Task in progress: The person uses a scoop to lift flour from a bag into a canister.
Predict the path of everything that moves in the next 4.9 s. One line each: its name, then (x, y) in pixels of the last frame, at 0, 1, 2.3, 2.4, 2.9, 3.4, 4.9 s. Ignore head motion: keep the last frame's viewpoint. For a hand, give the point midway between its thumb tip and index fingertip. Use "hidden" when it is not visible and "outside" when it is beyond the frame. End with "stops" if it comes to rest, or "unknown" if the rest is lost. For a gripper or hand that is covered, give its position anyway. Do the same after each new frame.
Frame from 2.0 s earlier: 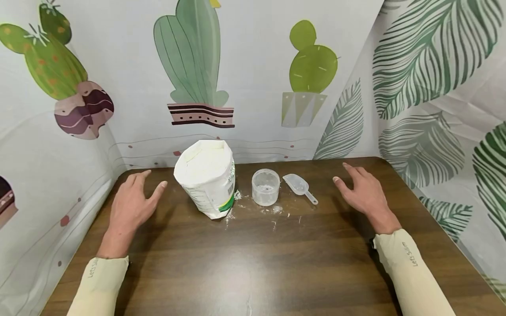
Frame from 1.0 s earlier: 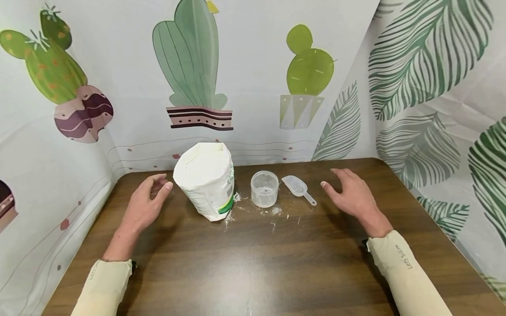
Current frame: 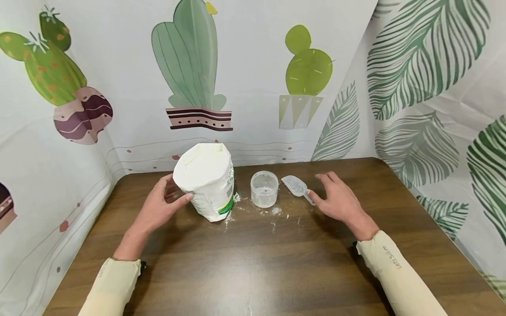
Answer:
clear plastic scoop: (297, 187) (297, 187) (297, 185) (298, 185) (301, 182) (302, 174) (293, 162)
left hand: (185, 184) (197, 181) stops
right hand: (315, 184) (307, 197) (313, 193) (313, 191) (316, 185) (319, 176) (313, 162)

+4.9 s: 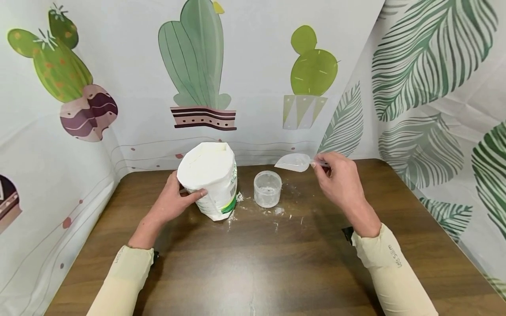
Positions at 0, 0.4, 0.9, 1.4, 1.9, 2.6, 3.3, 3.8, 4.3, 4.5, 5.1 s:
clear plastic scoop: (297, 162) (293, 159) (288, 157) (280, 155) (270, 154) (256, 155) (248, 156) (243, 156) (239, 157) (238, 157) (233, 158)
right hand: (317, 163) (312, 158) (308, 156) (299, 153) (288, 152) (273, 152) (263, 151) (257, 152) (252, 151) (249, 151) (245, 151)

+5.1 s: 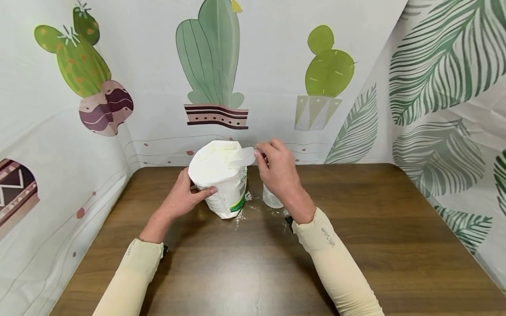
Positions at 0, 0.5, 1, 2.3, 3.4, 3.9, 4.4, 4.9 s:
clear plastic scoop: (245, 157) (242, 157) (238, 158) (233, 158) (229, 160) stops
right hand: (257, 150) (253, 151) (249, 152) (243, 152) (237, 157) stops

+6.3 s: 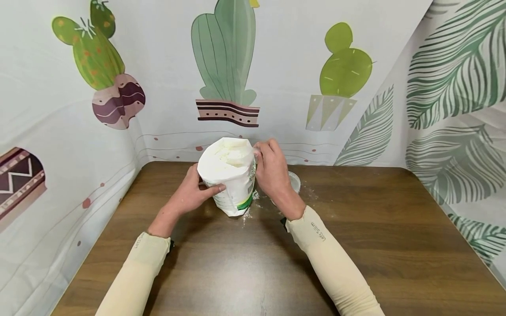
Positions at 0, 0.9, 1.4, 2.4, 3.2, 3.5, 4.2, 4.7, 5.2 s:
clear plastic scoop: (242, 155) (248, 154) (253, 154) (265, 154) (278, 155) (282, 157) (293, 160) (302, 160) (305, 163)
right hand: (256, 149) (262, 149) (269, 150) (282, 150) (298, 152) (303, 154) (316, 157) (324, 156) (325, 157)

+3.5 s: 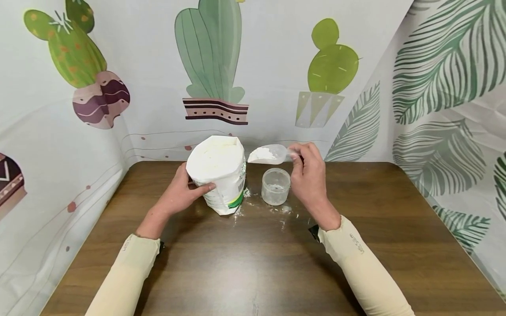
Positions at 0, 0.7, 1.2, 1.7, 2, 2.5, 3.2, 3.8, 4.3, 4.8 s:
clear plastic scoop: (272, 154) (283, 157) (291, 157) (294, 160) (295, 161) (297, 162) (291, 168) (288, 170) stops
right hand: (292, 151) (305, 154) (313, 153) (314, 154) (316, 154) (316, 155) (308, 159) (302, 160) stops

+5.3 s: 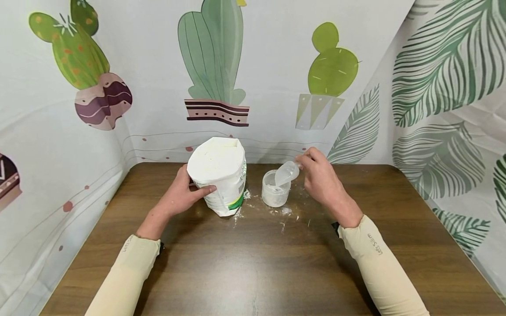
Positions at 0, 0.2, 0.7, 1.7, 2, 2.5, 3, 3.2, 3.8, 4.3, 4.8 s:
clear plastic scoop: (289, 172) (289, 172) (290, 169) (291, 164) (289, 161) (285, 158) (282, 155) (277, 154) (266, 152) (255, 151) (250, 154)
right hand: (303, 162) (304, 162) (306, 159) (309, 154) (308, 153) (305, 150) (301, 148) (296, 147) (284, 146) (272, 147) (266, 148)

